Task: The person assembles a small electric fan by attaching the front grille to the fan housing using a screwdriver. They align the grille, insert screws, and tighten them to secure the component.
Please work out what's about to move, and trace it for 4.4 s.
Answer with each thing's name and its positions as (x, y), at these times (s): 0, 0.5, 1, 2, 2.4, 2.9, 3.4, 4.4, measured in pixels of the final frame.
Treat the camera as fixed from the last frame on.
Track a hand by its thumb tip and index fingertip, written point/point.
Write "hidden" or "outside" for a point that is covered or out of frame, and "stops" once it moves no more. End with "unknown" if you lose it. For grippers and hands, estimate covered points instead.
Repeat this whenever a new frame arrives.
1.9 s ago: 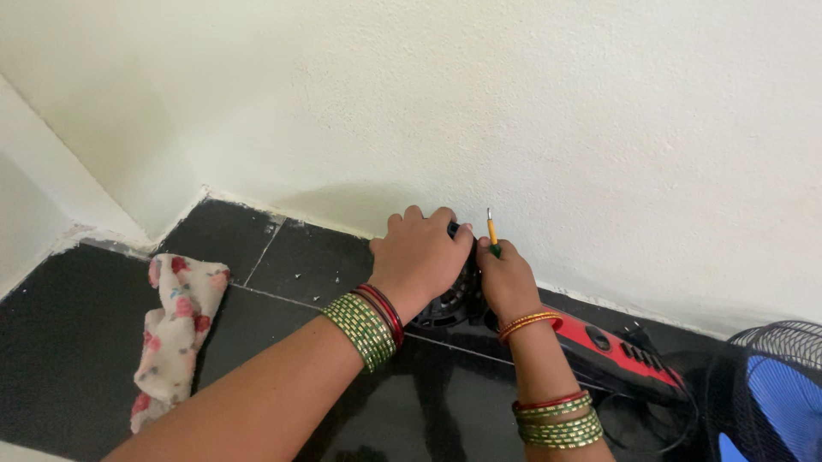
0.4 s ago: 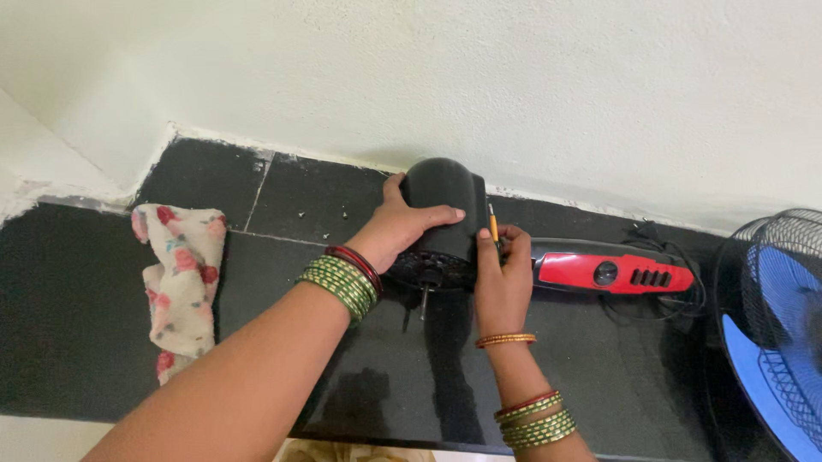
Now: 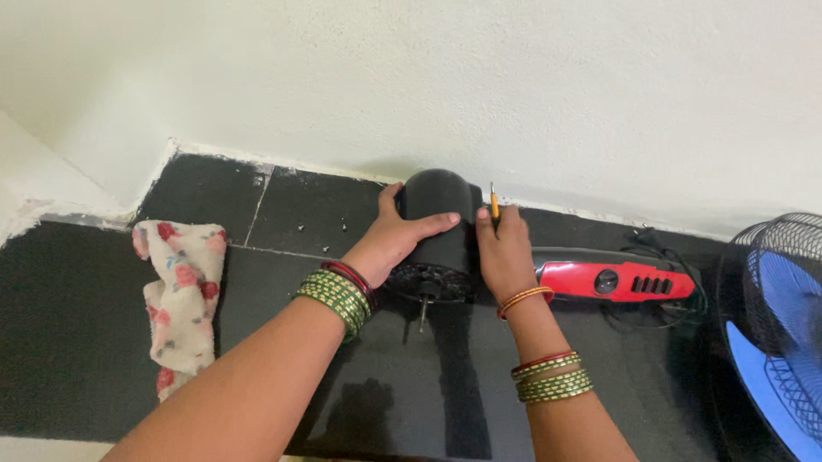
black and red fan body with motor housing: (450, 246) (465, 233) (472, 230) (457, 258) (456, 253) (454, 253) (466, 274) (467, 224)
green and yellow screwdriver: (495, 212) (520, 236) (531, 240) (517, 210) (507, 238) (522, 240) (523, 201) (545, 174)
left hand: (454, 218)/(398, 187) (477, 258)/(426, 168) (487, 258)/(432, 161) (474, 228)/(406, 195) (454, 225)/(406, 193) (449, 223)/(401, 194) (475, 183)/(418, 179) (474, 155)/(458, 164)
right hand: (479, 206)/(496, 214) (490, 227)/(509, 248) (503, 228)/(517, 249) (499, 228)/(499, 231) (456, 291)/(497, 236) (456, 279)/(513, 235) (474, 217)/(515, 229) (501, 181)/(530, 193)

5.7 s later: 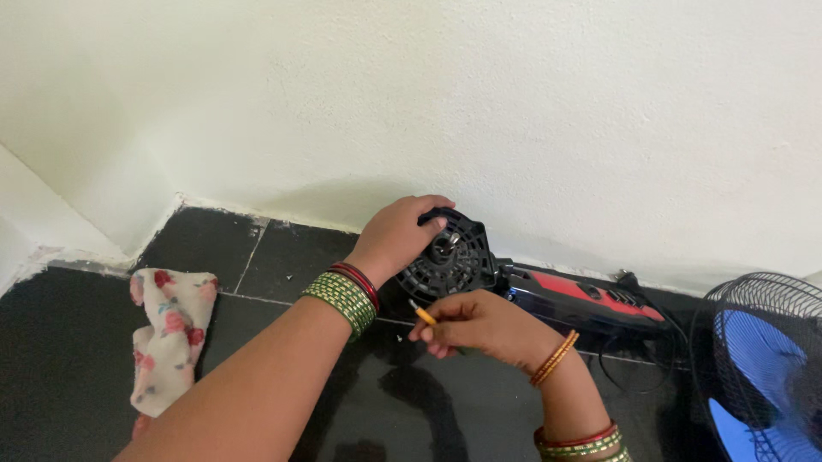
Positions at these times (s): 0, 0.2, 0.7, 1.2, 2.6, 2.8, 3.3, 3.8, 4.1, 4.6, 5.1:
black and red fan body with motor housing: (452, 263) (453, 264) (452, 262) (452, 265) (445, 267) (443, 270) (442, 295) (442, 306) (445, 303) (446, 299) (445, 295)
green and yellow screwdriver: (430, 321) (408, 345) (376, 362) (389, 384) stops
small silver screw: (399, 338) (399, 338) (400, 335) (401, 333) hidden (480, 309) hidden hidden hidden hidden hidden
left hand: (445, 220)/(451, 205) (443, 222)/(448, 205) (444, 222)/(450, 204) (443, 223)/(448, 206) (437, 226)/(441, 207) (438, 229)/(442, 211) (448, 252)/(450, 232) (455, 308)/(444, 230) (463, 292)/(449, 225) (468, 290)/(446, 224) (478, 282)/(445, 223)
right hand: (430, 327)/(413, 334) (406, 362)/(412, 356) (382, 382)/(382, 362) (405, 343)/(406, 334) (470, 360)/(466, 360) (489, 319)/(489, 323) (471, 289)/(466, 289) (466, 285)/(464, 286) (467, 280)/(464, 278) (473, 284)/(467, 279) (465, 298)/(461, 294)

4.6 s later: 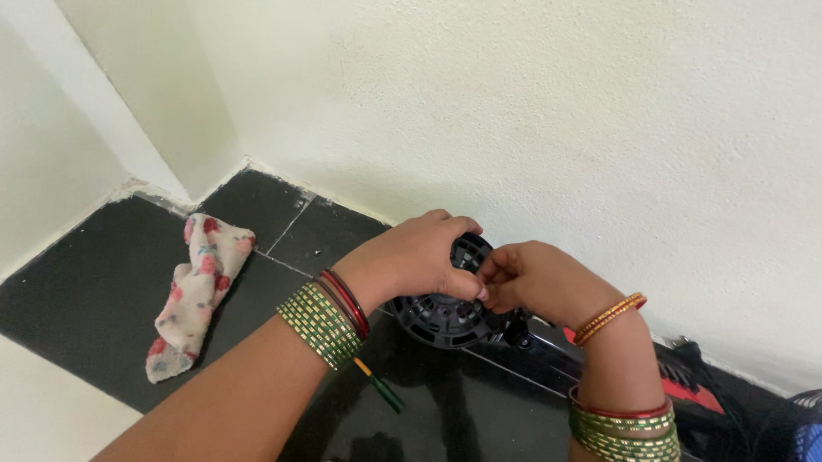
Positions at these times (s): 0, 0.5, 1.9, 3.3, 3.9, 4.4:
left hand: (476, 302)/(470, 230) (488, 296)/(469, 229) (493, 289)/(471, 229) stops
right hand: (484, 298)/(481, 292) (473, 312)/(471, 307) (465, 314)/(463, 310) (452, 312)/(475, 318) (456, 312)/(470, 310) (459, 315)/(476, 316)

